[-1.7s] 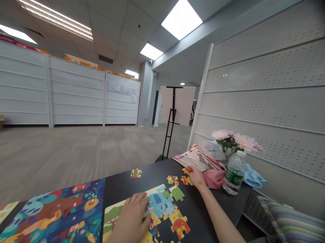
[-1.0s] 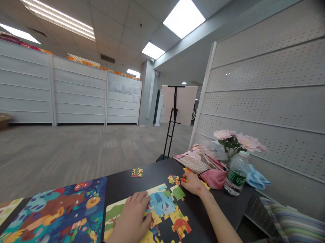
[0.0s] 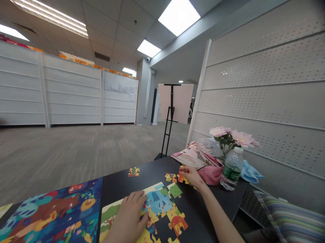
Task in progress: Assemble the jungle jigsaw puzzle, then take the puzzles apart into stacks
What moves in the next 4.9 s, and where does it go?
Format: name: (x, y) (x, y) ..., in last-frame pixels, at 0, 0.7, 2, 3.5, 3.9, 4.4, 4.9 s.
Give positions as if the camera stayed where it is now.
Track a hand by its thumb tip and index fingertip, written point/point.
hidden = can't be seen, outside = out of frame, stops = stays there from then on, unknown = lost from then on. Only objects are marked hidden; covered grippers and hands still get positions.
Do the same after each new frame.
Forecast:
green corner puzzle piece: (175, 190) (175, 190) (175, 190) (177, 188) (181, 182) stops
yellow patterned puzzle piece: (196, 183) (196, 183) (196, 183) (196, 183) (195, 185) (195, 186) (186, 197)
orange leaf puzzle piece: (183, 178) (177, 179) outside stops
right hand: (178, 172)/(179, 170) (175, 173)/(176, 171) (183, 196)/(179, 196) (182, 188)/(178, 179) (183, 181)/(183, 178) (193, 186)/(192, 178) (183, 172)/(185, 169)

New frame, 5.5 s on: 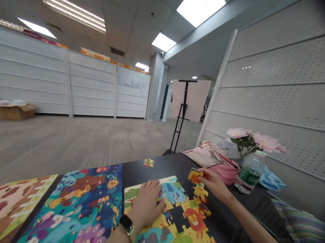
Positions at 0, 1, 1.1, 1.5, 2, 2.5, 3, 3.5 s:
orange and yellow edge puzzle piece: (196, 176) (210, 202) (214, 202) (219, 202) (226, 201) (226, 201) (223, 200) (216, 198)
yellow patterned puzzle piece: (201, 193) (201, 193) (201, 193) (200, 191) (175, 212) hidden hidden hidden
right hand: (196, 177)/(193, 173) (206, 203)/(195, 193) (212, 199)/(204, 191) (204, 194)/(201, 184) (182, 212)/(176, 210) (182, 218)/(175, 213) (229, 205)/(227, 198) (221, 204)/(221, 199)

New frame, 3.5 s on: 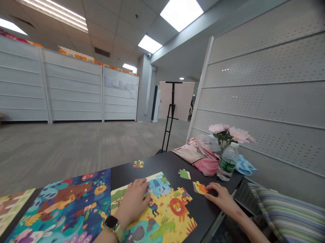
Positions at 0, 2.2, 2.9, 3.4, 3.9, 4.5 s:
green corner puzzle piece: (184, 174) (163, 166) (143, 165) (165, 169) (173, 172) (169, 174)
tree-patterned puzzle piece: (138, 164) (138, 164) (136, 164) (158, 169) (166, 171) (162, 183)
right hand: (205, 193)/(206, 189) (161, 161)/(161, 160) (137, 161)/(139, 160) (161, 166)/(161, 165) (170, 170)/(167, 167) (167, 168)/(167, 166)

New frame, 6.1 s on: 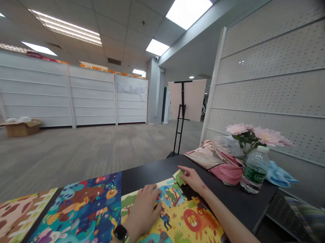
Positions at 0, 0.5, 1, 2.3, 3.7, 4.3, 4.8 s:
yellow jungle jigsaw puzzle: (166, 218) (166, 218) (166, 218) (166, 218) (166, 218) (165, 216) (182, 185)
blue forest animal jigsaw puzzle: (81, 215) (81, 215) (81, 215) (81, 215) (81, 215) (81, 215) (72, 234)
left hand: (160, 202)/(163, 194) (160, 202)/(163, 194) (160, 202)/(163, 194) (159, 203)/(163, 195) (160, 203)/(163, 195) (160, 200)/(167, 192) outside/(93, 205)
right hand: (178, 173)/(178, 169) (178, 179)/(179, 176) (175, 187)/(174, 183) (187, 183)/(181, 183) (188, 184)/(184, 180) (169, 211)/(166, 189) (187, 184)/(184, 176)

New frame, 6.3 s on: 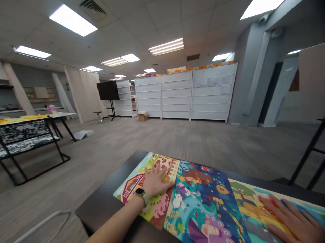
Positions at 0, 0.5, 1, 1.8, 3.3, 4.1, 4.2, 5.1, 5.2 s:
farm jigsaw puzzle with red barn: (148, 187) (153, 195) (158, 188) (165, 190) (161, 209) (161, 197) (162, 198) (163, 202) (164, 199)
left hand: (175, 181)/(168, 167) (182, 186)/(175, 170) (173, 188)/(171, 171) (192, 200)/(185, 175) (204, 221)/(196, 194) (202, 216)/(191, 189) (202, 208)/(191, 184) (215, 240)/(201, 194) (214, 235)/(201, 193)

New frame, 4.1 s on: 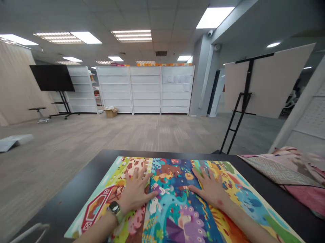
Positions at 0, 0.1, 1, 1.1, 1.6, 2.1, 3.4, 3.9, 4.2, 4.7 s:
yellow jungle jigsaw puzzle: (231, 195) (229, 193) (236, 204) (236, 200) (240, 201) (244, 187) (243, 184) stops
farm jigsaw puzzle with red barn: (119, 194) (122, 193) (119, 195) (121, 192) (128, 194) (143, 189) (146, 176) stops
left hand: (159, 196)/(153, 177) (160, 189)/(154, 173) (168, 209)/(161, 179) (167, 206)/(161, 178) (175, 205)/(168, 178) (187, 197)/(179, 175) (160, 163)/(158, 157) (160, 153)/(161, 158) (161, 149)/(159, 154) (163, 156)/(161, 158)
right hand: (190, 188)/(193, 171) (187, 182)/(191, 167) (185, 192)/(189, 173) (185, 190)/(190, 172) (194, 190)/(196, 173) (206, 188)/(207, 172) stops

